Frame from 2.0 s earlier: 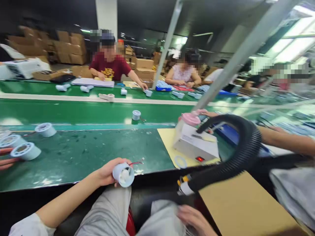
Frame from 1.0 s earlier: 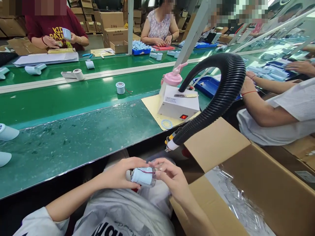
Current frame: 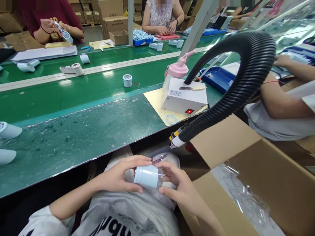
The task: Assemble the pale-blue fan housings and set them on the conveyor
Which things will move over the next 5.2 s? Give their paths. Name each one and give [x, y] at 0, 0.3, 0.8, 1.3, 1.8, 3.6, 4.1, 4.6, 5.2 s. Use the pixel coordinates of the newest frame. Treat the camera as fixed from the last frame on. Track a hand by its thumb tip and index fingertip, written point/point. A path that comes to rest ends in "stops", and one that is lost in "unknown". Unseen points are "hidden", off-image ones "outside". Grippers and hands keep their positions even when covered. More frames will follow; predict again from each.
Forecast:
pale-blue fan housing: [147, 176] [147, 177] [147, 180] [146, 177] [145, 175] [160, 72] stops
pale-blue fan housing: hidden hidden hidden hidden hidden [156, 172] [132, 164] [152, 170] [142, 167]
clear plastic cover: [159, 178] [158, 178] [159, 182] [157, 178] [156, 178] [159, 74] stops
clear plastic cover: hidden hidden hidden hidden hidden hidden hidden [268, 195] [157, 166]
left hand: [144, 196]/[153, 164] [144, 197]/[154, 165] [142, 199]/[153, 166] [143, 193]/[150, 166] [143, 192]/[148, 161] [161, 161]/[160, 163] [134, 159]/[131, 151] [158, 155]/[155, 165] [147, 170]/[148, 164]
right hand: [156, 188]/[153, 167] [159, 181]/[154, 168] [160, 166]/[153, 175] [157, 164]/[146, 180] [151, 188]/[151, 170] outside unknown

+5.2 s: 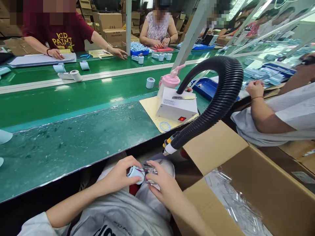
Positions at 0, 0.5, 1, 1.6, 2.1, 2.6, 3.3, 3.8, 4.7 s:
pale-blue fan housing: [136, 174] [133, 177] [139, 178] [140, 180] [151, 160] [155, 157] [142, 186] [141, 192] [141, 194]
clear plastic cover: [151, 173] [147, 171] [151, 177] [151, 183] [158, 168] [162, 165] [154, 191] [154, 194] [153, 198]
left hand: [141, 177]/[142, 171] [139, 175]/[140, 177] [139, 193]/[145, 171] [139, 200]/[146, 168] [152, 167]/[153, 150] [158, 164]/[158, 148] [138, 209]/[149, 174] [135, 216]/[148, 178] [135, 215]/[149, 185]
right hand: [150, 183]/[145, 181] [150, 179]/[143, 177] [146, 174]/[150, 185] [145, 193]/[145, 175] [152, 172]/[158, 162] [157, 169]/[163, 161] [148, 204]/[151, 181] [152, 205]/[149, 183] [153, 175]/[145, 217]

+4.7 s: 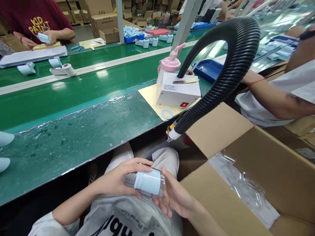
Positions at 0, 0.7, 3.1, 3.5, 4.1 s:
pale-blue fan housing: [148, 182] [151, 177] [112, 82] stops
pale-blue fan housing: [4, 165] [4, 165] [43, 154] [123, 164] [133, 162]
clear plastic cover: [159, 184] [160, 180] [113, 84] stops
clear plastic cover: hidden hidden hidden [179, 171] [153, 165]
left hand: [144, 201]/[155, 172] [143, 197]/[151, 161] [68, 147]/[59, 146] [131, 146]/[137, 152] [146, 175]/[144, 155]
right hand: [158, 163]/[153, 202] [157, 191]/[151, 168] unknown

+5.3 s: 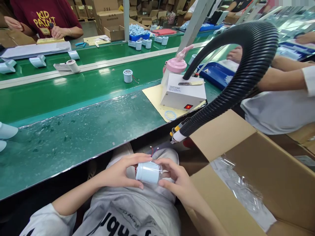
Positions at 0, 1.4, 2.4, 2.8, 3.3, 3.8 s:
pale-blue fan housing: [148, 172] [160, 150] [160, 67] stops
pale-blue fan housing: [2, 146] hidden [159, 164] [150, 163] stops
clear plastic cover: [160, 174] [165, 155] [159, 69] stops
left hand: [145, 191]/[153, 159] [164, 152]/[163, 141] [170, 160]/[164, 157] [162, 155]/[158, 152] unknown
right hand: [157, 180]/[153, 165] [177, 151]/[166, 149] unknown

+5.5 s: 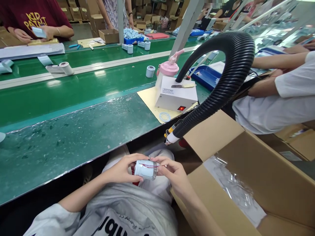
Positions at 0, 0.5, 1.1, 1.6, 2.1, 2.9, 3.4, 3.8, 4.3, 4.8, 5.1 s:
pale-blue fan housing: [145, 169] [145, 173] [146, 177] [146, 179] [146, 178] [150, 179] [153, 179] [156, 177] [160, 152] [158, 163] [163, 176]
clear plastic cover: [156, 170] [156, 176] [159, 178] [157, 181] [157, 180] [161, 182] [164, 184] [168, 182] [165, 158] [166, 166] [173, 179]
left hand: [145, 182]/[150, 160] [144, 192]/[151, 160] [142, 196]/[152, 163] [141, 197]/[151, 166] [142, 197]/[151, 165] [143, 195]/[153, 165] [146, 199]/[156, 165] [149, 198]/[159, 161] [159, 156]/[162, 139] [154, 175]/[163, 152] [158, 191]/[169, 166]
right hand: [155, 167]/[155, 172] [151, 186]/[150, 169] [154, 180]/[151, 167] [157, 168]/[152, 174] [153, 162]/[141, 179] [162, 164]/[151, 174] [162, 164]/[147, 171] [166, 163]/[147, 172] [165, 144]/[153, 153] [171, 152]/[160, 161] [180, 182]/[161, 161]

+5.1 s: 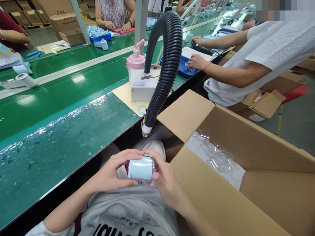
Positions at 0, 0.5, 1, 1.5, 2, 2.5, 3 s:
pale-blue fan housing: [141, 168] [140, 174] [140, 175] [138, 175] [138, 178] [136, 177] [135, 182]
clear plastic cover: [150, 169] [150, 175] [151, 176] [148, 176] [148, 179] [149, 178] [150, 181]
left hand: [139, 184]/[145, 158] [138, 194]/[142, 160] [139, 196]/[142, 161] [135, 187]/[139, 159] [130, 202]/[139, 162] [129, 199]/[136, 168] [131, 200]/[137, 178]
right hand: [152, 171]/[141, 154] [151, 163]/[138, 167] [155, 165]/[139, 170] [145, 187]/[139, 178] [145, 200]/[142, 170] [147, 192]/[144, 177] [154, 192]/[151, 186]

